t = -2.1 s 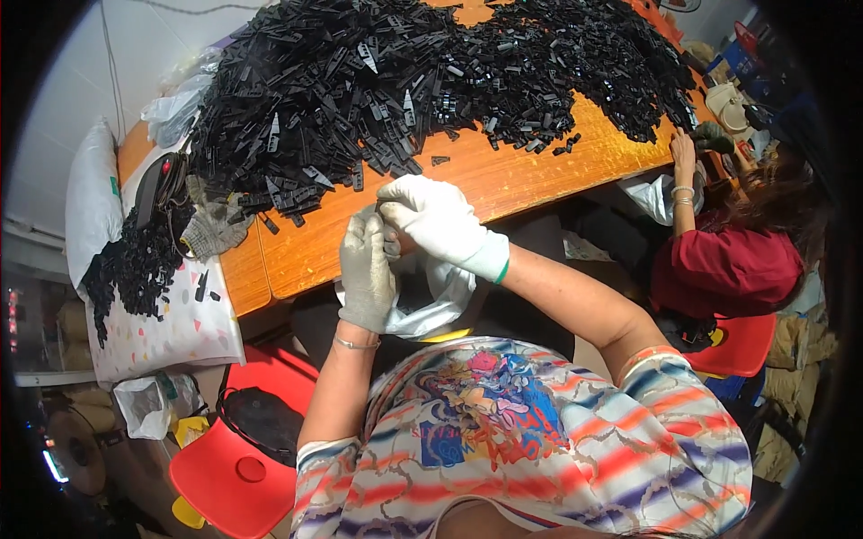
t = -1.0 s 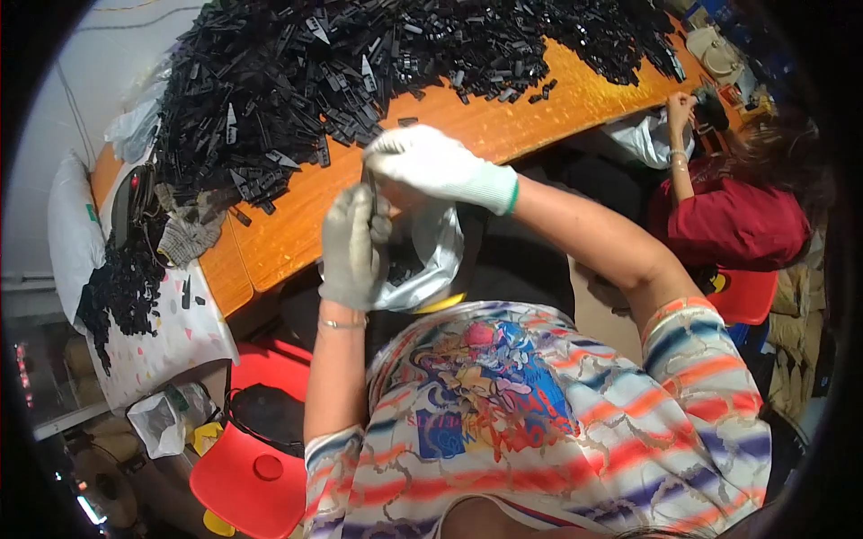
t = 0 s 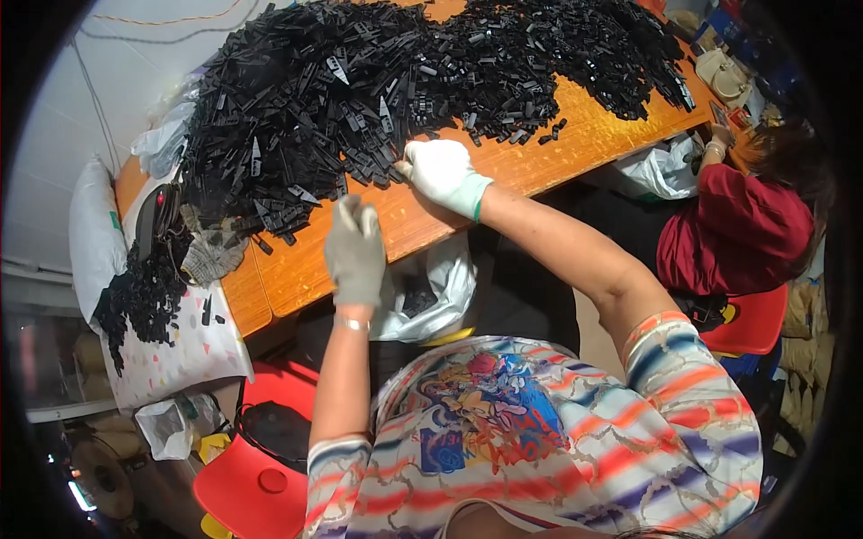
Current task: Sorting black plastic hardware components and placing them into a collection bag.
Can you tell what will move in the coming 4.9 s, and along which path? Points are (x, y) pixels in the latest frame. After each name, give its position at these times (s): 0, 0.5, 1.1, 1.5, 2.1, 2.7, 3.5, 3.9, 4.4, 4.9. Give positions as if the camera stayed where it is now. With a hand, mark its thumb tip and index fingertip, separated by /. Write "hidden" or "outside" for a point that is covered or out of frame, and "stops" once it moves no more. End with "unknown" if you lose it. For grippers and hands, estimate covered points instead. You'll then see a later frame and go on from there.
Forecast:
black tapered plastic piece: hidden (356, 165) (356, 177) (354, 193) (357, 188) (369, 205) (402, 251) hidden hidden hidden
small black plastic clip: (425, 149) (430, 137) (397, 176) (357, 176) hidden hidden hidden hidden hidden hidden
left hand: (369, 208)/(353, 198) (373, 167)/(354, 166) (356, 182)/(357, 177) (339, 198)/(357, 188) (347, 197)/(364, 187) (362, 208)/(380, 213) (391, 249)/(400, 251) (374, 293)/(370, 278) (377, 195)/(366, 186) (386, 204)/(379, 197)
right hand: (399, 165)/(414, 164) (432, 162)/(439, 156) (407, 189)/(407, 188) (372, 170)/(365, 164) (368, 173)/(362, 162) (376, 210)/(382, 199) (394, 235)/(398, 243) (427, 208)/(429, 206) (464, 134)/(467, 134) (435, 191)/(442, 201)

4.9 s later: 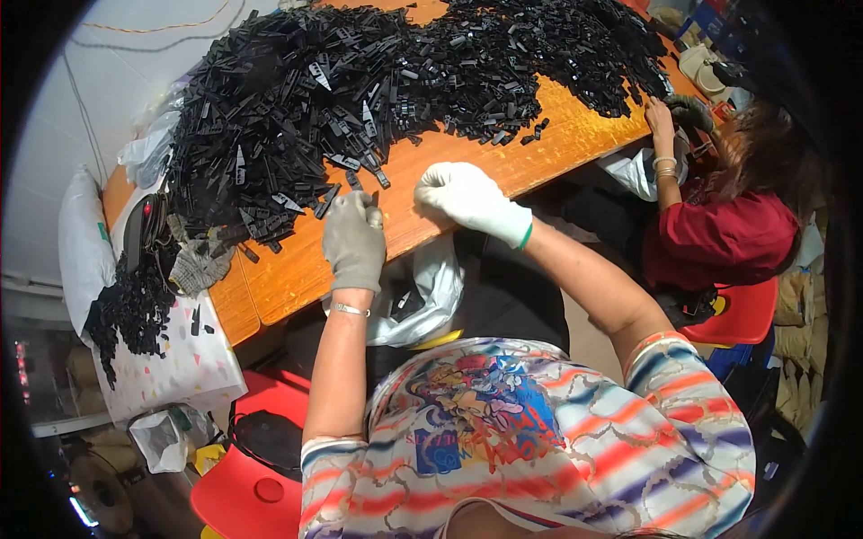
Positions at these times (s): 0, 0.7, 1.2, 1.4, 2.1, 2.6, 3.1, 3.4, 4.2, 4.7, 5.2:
black tapered plastic piece: (375, 199) (355, 219) (357, 217) (358, 214) (368, 223) (374, 228) (383, 272) hidden hidden hidden hidden
black tapered plastic piece: (353, 181) (353, 181) (353, 181) (353, 181) (353, 181) (353, 181) (353, 181) (353, 181) (361, 186) (368, 215) (340, 208)
bunch of small black plastic clips: hidden hidden hidden hidden hidden hidden hidden (510, 131) (431, 155) stops
left hand: (371, 208)/(364, 202) (352, 221)/(363, 214) (354, 222)/(364, 216) (356, 220)/(365, 215) (363, 221)/(372, 227) (366, 233)/(377, 235) (375, 285)/(379, 279) (354, 308)/(355, 292) (354, 212)/(363, 199) (360, 215)/(358, 208) (344, 210)/(340, 198)
right hand: (420, 194)/(427, 204) (374, 203)/(378, 197) (371, 209)/(373, 200) (371, 204)/(374, 198) (380, 231)/(383, 223) (384, 218)/(378, 210) (390, 258)/(390, 251) (521, 135)/(518, 127) (447, 150)/(438, 137) (446, 174)/(451, 173) (453, 180)/(453, 177)

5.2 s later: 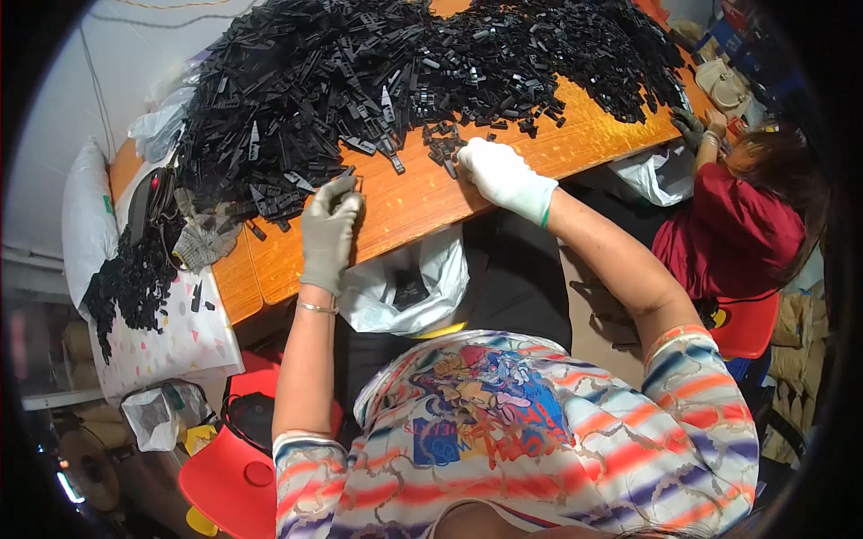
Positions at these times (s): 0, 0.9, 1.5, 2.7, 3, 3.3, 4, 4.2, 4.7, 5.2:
black tapered plastic piece: (356, 187) (347, 227) (354, 226) (373, 212) (378, 208) (387, 244) hidden hidden hidden hidden
black tapered plastic piece: (343, 177) (343, 177) (343, 177) (343, 177) (343, 177) (343, 177) (343, 177) (343, 177) (356, 187) (366, 206)
left hand: (357, 193)/(354, 181) (342, 224)/(353, 209) (356, 224)/(366, 215) (384, 210)/(398, 221) (378, 213)/(391, 222) (382, 244)/(392, 247) (355, 242)/(349, 226) (340, 189)/(333, 181) (359, 198)/(344, 195) (378, 216)/(376, 202)
right hand: (468, 170)/(468, 168) (486, 174)/(484, 168) (382, 207)/(380, 198) (399, 215)/(403, 208) (397, 191)/(392, 184) (388, 236)/(389, 237) (442, 163)/(450, 153) (445, 158)/(448, 149) (431, 188)/(426, 192) (394, 212)/(388, 208)

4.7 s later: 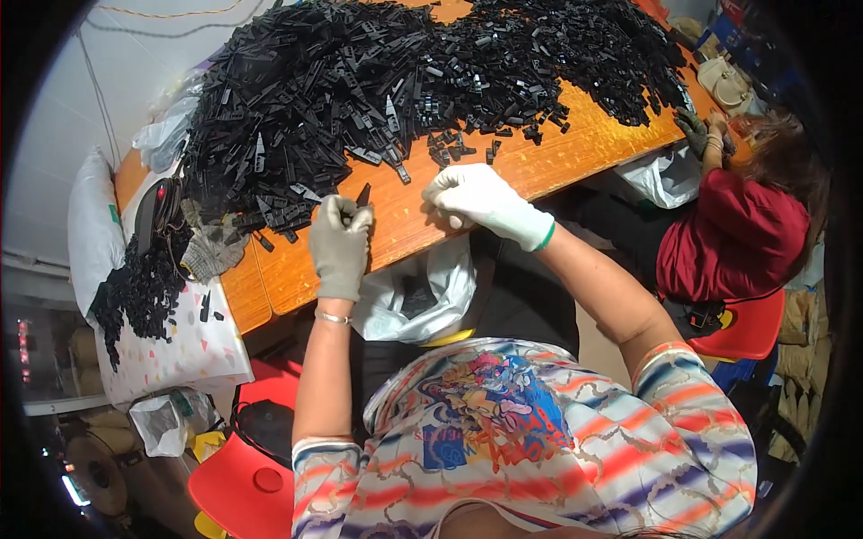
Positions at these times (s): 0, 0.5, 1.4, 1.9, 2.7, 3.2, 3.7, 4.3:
black tapered plastic piece: (363, 198) (373, 217) (379, 226) (385, 233) (398, 215) (405, 266) hidden hidden
black tapered plastic piece: (399, 168) (399, 168) (399, 168) (399, 168) (399, 168) (399, 168) (399, 168) (375, 175)
left hand: (365, 208)/(350, 206) (385, 226)/(383, 213) (374, 232)/(384, 224) (383, 239)/(392, 234) (395, 221)/(408, 230) (399, 269)/(409, 271) (395, 211)/(381, 194) (378, 179)/(378, 173)
right hand: (437, 198)/(433, 201) (401, 223)/(395, 218) (390, 213)/(388, 204) (396, 234)/(394, 218) (412, 212)/(411, 206) (397, 249)/(409, 258) (429, 168)/(444, 163) (442, 187)/(436, 196)

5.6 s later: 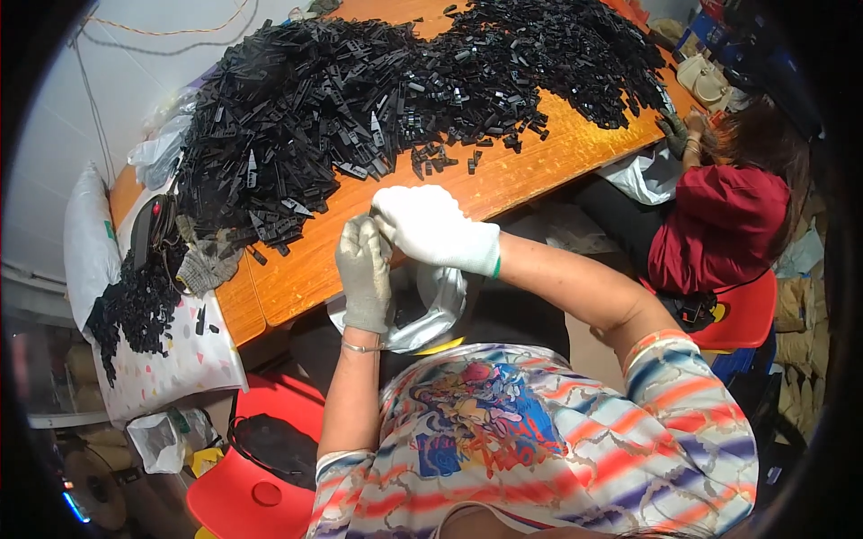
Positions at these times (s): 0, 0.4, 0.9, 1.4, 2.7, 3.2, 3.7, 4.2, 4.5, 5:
black tapered plastic piece: (374, 214) (380, 215) (389, 216) (391, 275) hidden hidden hidden hidden hidden hidden
left hand: (368, 219)/(380, 217) (393, 211)/(397, 217) (378, 227)/(388, 229) (389, 290)/(390, 288) (365, 221)/(374, 185) (343, 213)/(339, 191) (361, 218)/(362, 205) (355, 213)/(341, 205) (339, 220)/(331, 208) (345, 226)/(357, 214)
right hand: (380, 220)/(386, 209) (401, 216)/(412, 211) (406, 213)/(402, 204) (395, 258)/(404, 255) (414, 181)/(415, 179) (423, 185)/(427, 181) (418, 219)/(417, 216) (419, 218)/(421, 215) (421, 219)/(422, 215) (419, 212)/(416, 208)

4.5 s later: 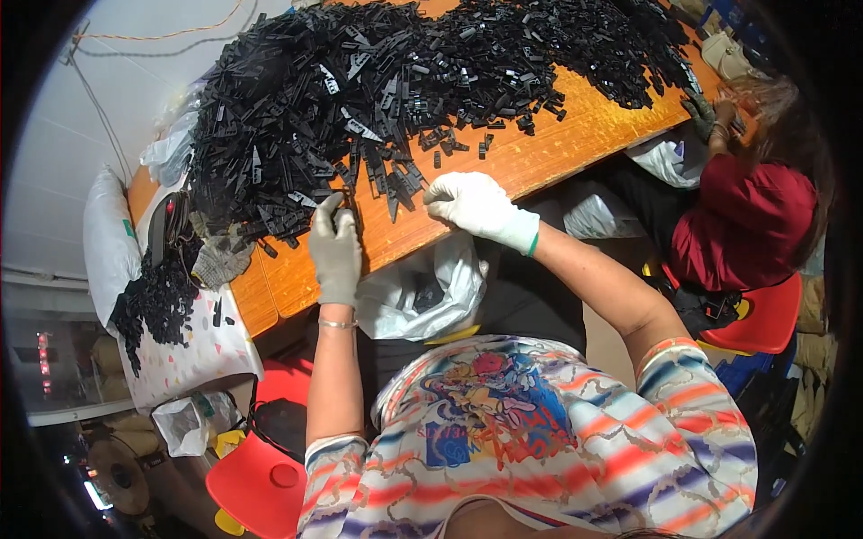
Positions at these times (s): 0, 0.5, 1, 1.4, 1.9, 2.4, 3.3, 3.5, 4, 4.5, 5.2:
black tapered plastic piece: (345, 202) (359, 210) (364, 218) (365, 220) (367, 219) (378, 237) (396, 267) (404, 286) hidden hidden hidden
black tapered plastic piece: hidden (327, 221) (327, 221) (327, 221) (327, 221) (327, 221) (327, 221) (327, 221) (327, 221) (328, 216) (365, 228)
left hand: (348, 210)/(340, 198) (352, 218)/(364, 205) (362, 226)/(368, 213) (363, 229)/(366, 215) (366, 230)/(369, 217) (374, 229)/(386, 225) (389, 271)/(397, 271) (394, 285)/(406, 282) (354, 266)/(352, 247) (332, 220)/(320, 215) (383, 235)/(387, 220)
right hand: (431, 208)/(433, 203) (427, 202)/(425, 196) (380, 205)/(378, 194) (376, 208)/(376, 195) (377, 218)/(374, 201) (385, 229)/(390, 220) (399, 260)/(400, 262) (397, 274)/(406, 270) (443, 161)/(440, 155) (437, 152)/(434, 145) (385, 221)/(382, 210)

